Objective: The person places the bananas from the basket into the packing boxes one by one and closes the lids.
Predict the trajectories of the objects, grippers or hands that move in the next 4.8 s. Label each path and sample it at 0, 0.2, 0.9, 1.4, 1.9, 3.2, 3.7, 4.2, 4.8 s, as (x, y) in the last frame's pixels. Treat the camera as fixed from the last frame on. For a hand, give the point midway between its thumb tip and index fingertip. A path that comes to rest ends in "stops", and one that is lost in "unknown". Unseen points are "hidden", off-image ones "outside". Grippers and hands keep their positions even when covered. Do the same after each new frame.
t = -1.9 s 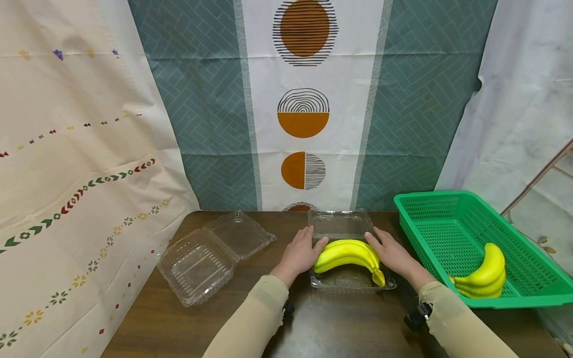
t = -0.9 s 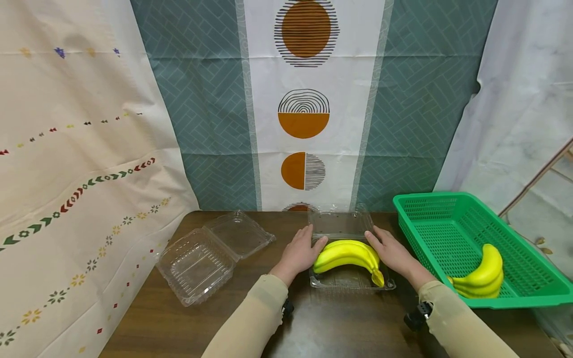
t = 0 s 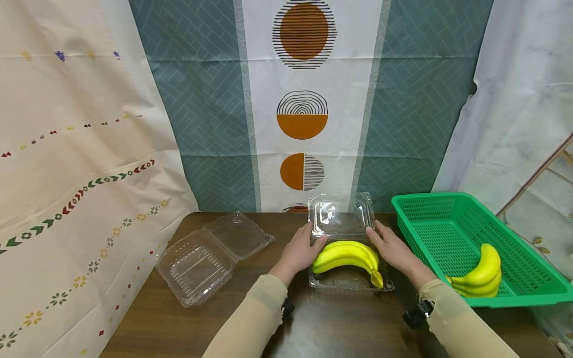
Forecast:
right hand: (370, 226) (371, 225) (374, 220) (376, 217) (378, 215) (384, 215) (386, 217) (387, 221) (390, 228)

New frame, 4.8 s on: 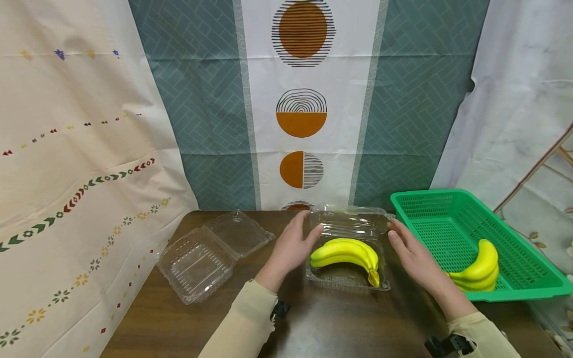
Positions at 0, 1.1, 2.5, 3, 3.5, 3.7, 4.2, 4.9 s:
left hand: (312, 219) (313, 233) (313, 246) (314, 249) (313, 252) stops
right hand: (389, 224) (389, 238) (379, 249) (378, 249) (377, 249) (376, 250) (379, 255) (379, 255)

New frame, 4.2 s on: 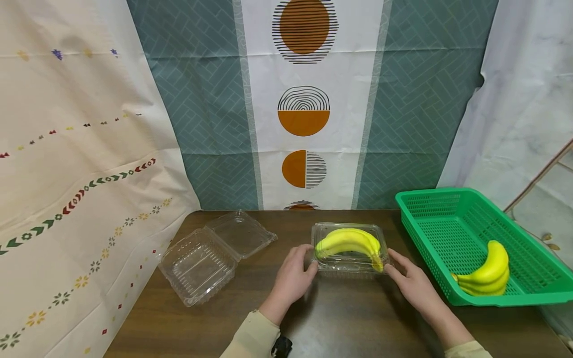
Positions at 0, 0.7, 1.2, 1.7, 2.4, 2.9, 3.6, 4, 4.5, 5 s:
left hand: (313, 255) (314, 256) (314, 257) (313, 257) (312, 269) stops
right hand: (384, 257) (384, 256) (386, 260) (383, 270) stops

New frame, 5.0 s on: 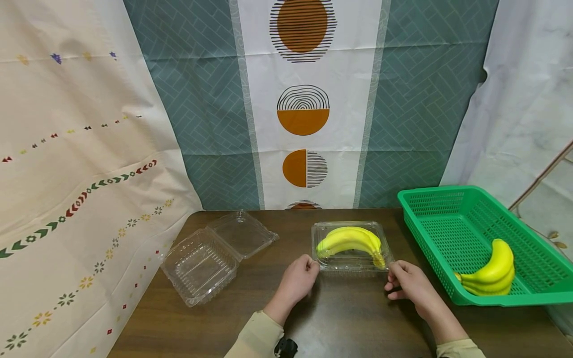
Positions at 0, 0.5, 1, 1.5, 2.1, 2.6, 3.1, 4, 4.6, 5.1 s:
left hand: (313, 270) (313, 268) (312, 263) (312, 253) (318, 252) (324, 258) (327, 265) (329, 268) (332, 264) (335, 259)
right hand: (387, 272) (386, 270) (387, 262) (388, 259) (389, 256) (386, 258) (377, 266) (369, 270) (372, 266) (374, 261)

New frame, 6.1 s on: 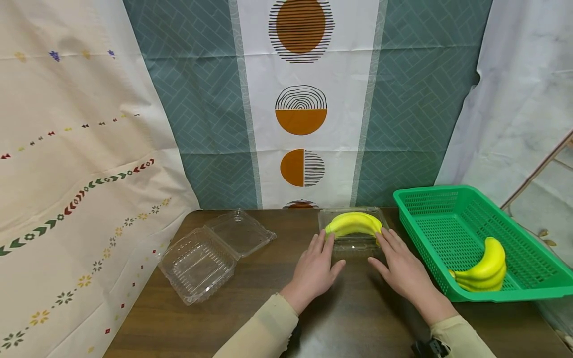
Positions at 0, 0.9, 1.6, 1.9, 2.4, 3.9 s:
clear plastic clamshell box: (354, 233) (356, 227) (356, 222) stops
right hand: (371, 248) (372, 240) (373, 235) unknown

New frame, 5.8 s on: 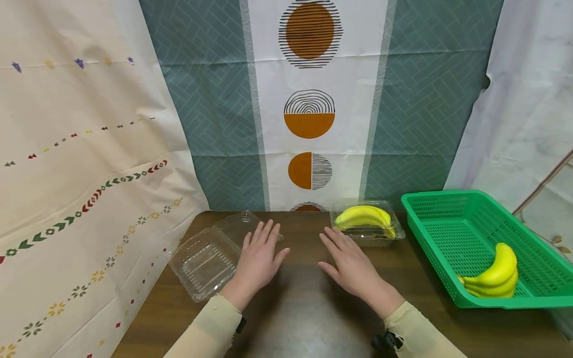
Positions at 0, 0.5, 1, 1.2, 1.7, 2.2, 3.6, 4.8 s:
left hand: (281, 238) (263, 240) (249, 243) (243, 245) (229, 249) (214, 253) (198, 261) (194, 261)
right hand: (318, 250) (304, 256) (292, 260) (288, 261) (277, 266) (264, 271) (226, 294) (227, 297)

